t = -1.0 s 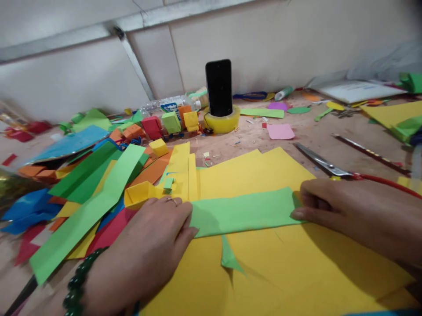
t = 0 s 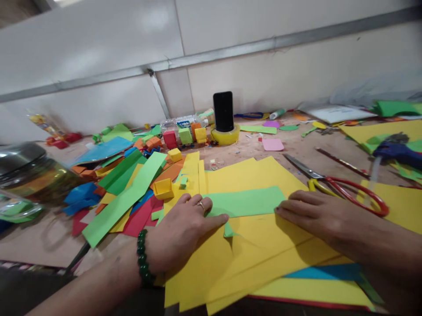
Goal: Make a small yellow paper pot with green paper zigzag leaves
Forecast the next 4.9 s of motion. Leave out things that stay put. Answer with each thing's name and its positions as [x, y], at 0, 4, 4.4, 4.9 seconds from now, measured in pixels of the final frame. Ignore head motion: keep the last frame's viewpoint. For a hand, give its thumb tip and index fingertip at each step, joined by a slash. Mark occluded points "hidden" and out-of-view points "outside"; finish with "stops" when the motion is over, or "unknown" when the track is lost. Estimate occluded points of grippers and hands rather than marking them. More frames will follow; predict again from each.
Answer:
folded light green paper strip: [244, 203] [280, 224] [267, 254] [257, 233]
left hand: [211, 224]/[226, 220] outside/[274, 255] [238, 272]/[259, 257] [229, 268]/[238, 256]

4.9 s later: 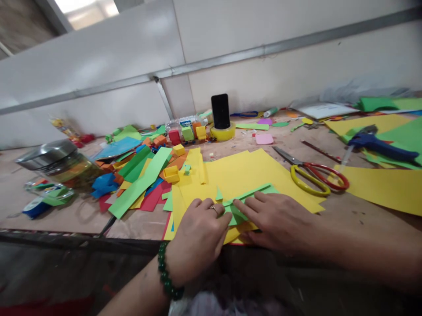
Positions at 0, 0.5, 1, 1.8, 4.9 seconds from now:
folded light green paper strip: [245, 205] [233, 209] [234, 208] [234, 209] [235, 200]
left hand: [223, 228]/[231, 221] [214, 220]/[224, 214] [214, 217]/[221, 218] [211, 220]/[216, 220] [209, 213]/[209, 193]
right hand: [244, 235]/[240, 211] [249, 213]/[238, 211] [256, 207]/[248, 209] [262, 207]/[256, 206] unknown

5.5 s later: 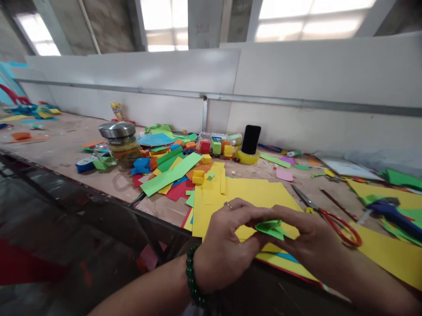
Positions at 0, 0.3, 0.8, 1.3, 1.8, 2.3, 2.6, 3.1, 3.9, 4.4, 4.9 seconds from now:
folded light green paper strip: [270, 229] [272, 237] [269, 241] [265, 223] [270, 218] [260, 224] [259, 236] [272, 245] [275, 273] [273, 252] [274, 242]
left hand: [269, 235]/[277, 213] [263, 239]/[279, 221] [264, 247]/[274, 226] [224, 215]/[223, 216] [231, 220]/[221, 223] [221, 233]/[216, 242] [229, 249]/[236, 237] [276, 260]/[271, 258] [295, 286]/[284, 288] [281, 274]/[278, 280] [275, 275]/[274, 268]
right hand: [264, 231]/[257, 221] [260, 236]/[257, 233] [264, 234]/[263, 243] [285, 235]/[279, 213] [307, 222]/[317, 208] [312, 223]/[313, 198] [306, 235]/[305, 199] [298, 254]/[296, 255] [301, 254]/[298, 260] [295, 251]/[294, 265] [291, 238]/[290, 248]

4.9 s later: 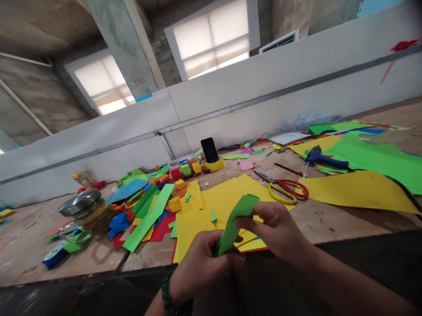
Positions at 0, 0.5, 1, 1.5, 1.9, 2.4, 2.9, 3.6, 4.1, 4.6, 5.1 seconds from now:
folded light green paper strip: [231, 231] [231, 232] [238, 210] [236, 221] [235, 221] [238, 226] [238, 230] [238, 231] [232, 219] [218, 216] [224, 215]
left hand: [241, 257]/[243, 251] [241, 241]/[247, 256] [216, 231]/[220, 237] [202, 235]/[226, 239] [223, 238]/[221, 256] [215, 232]/[218, 250] [216, 238]/[213, 253] [214, 234]/[208, 247] [213, 221]/[214, 219] [222, 205]/[225, 217] [229, 193]/[224, 203]
right hand: [234, 221]/[239, 228] [232, 216]/[237, 227] [237, 211]/[242, 216] [233, 228]/[239, 231] [248, 204]/[239, 194] [258, 220]/[249, 204] [257, 226]/[249, 197] [262, 208]/[256, 203] [252, 210]/[247, 198] [226, 182]/[225, 172] [228, 182]/[227, 176]

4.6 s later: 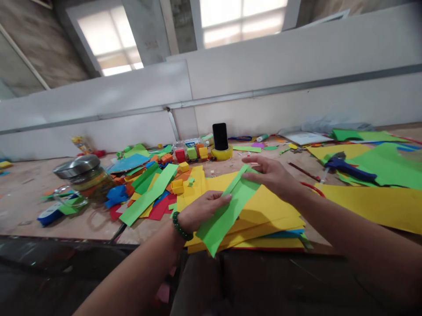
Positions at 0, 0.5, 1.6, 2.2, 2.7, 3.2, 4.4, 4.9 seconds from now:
folded light green paper strip: [228, 208] [232, 207] [244, 191] [223, 171] [225, 172] [238, 168] [232, 182] [240, 180]
left hand: [237, 198]/[235, 210] [244, 186]/[234, 195] [244, 198]/[241, 203] [231, 178]/[231, 180] [221, 174]/[223, 177] [206, 172]/[206, 170] [209, 165]/[224, 158] [223, 172]/[225, 175]
right hand: [243, 173]/[242, 163] [243, 174]/[241, 166] [246, 166]/[241, 161] [243, 168]/[234, 180] [241, 179]/[243, 181] [261, 169]/[264, 169] [236, 179]/[245, 193] [248, 181]/[251, 189]

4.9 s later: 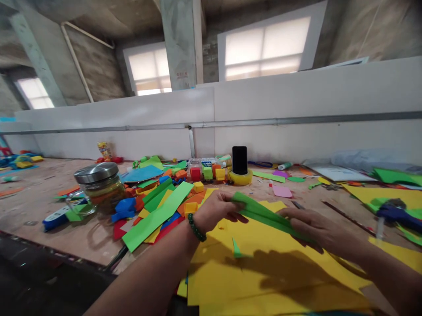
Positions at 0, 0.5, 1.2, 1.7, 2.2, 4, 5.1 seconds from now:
folded light green paper strip: [270, 219] [281, 227] [255, 242] [258, 243] [259, 244] [262, 243] [266, 241]
left hand: [249, 205]/[250, 208] [243, 198]/[244, 204] [233, 229]/[227, 204] [248, 254]/[250, 254] [241, 256]/[241, 261] [237, 241]/[238, 246] [240, 258]/[254, 253]
right hand: [282, 221]/[282, 231] [288, 231]/[285, 235] [277, 249]/[268, 230] [279, 249]/[274, 251] [282, 258]/[283, 265] [289, 247]/[296, 255] unknown

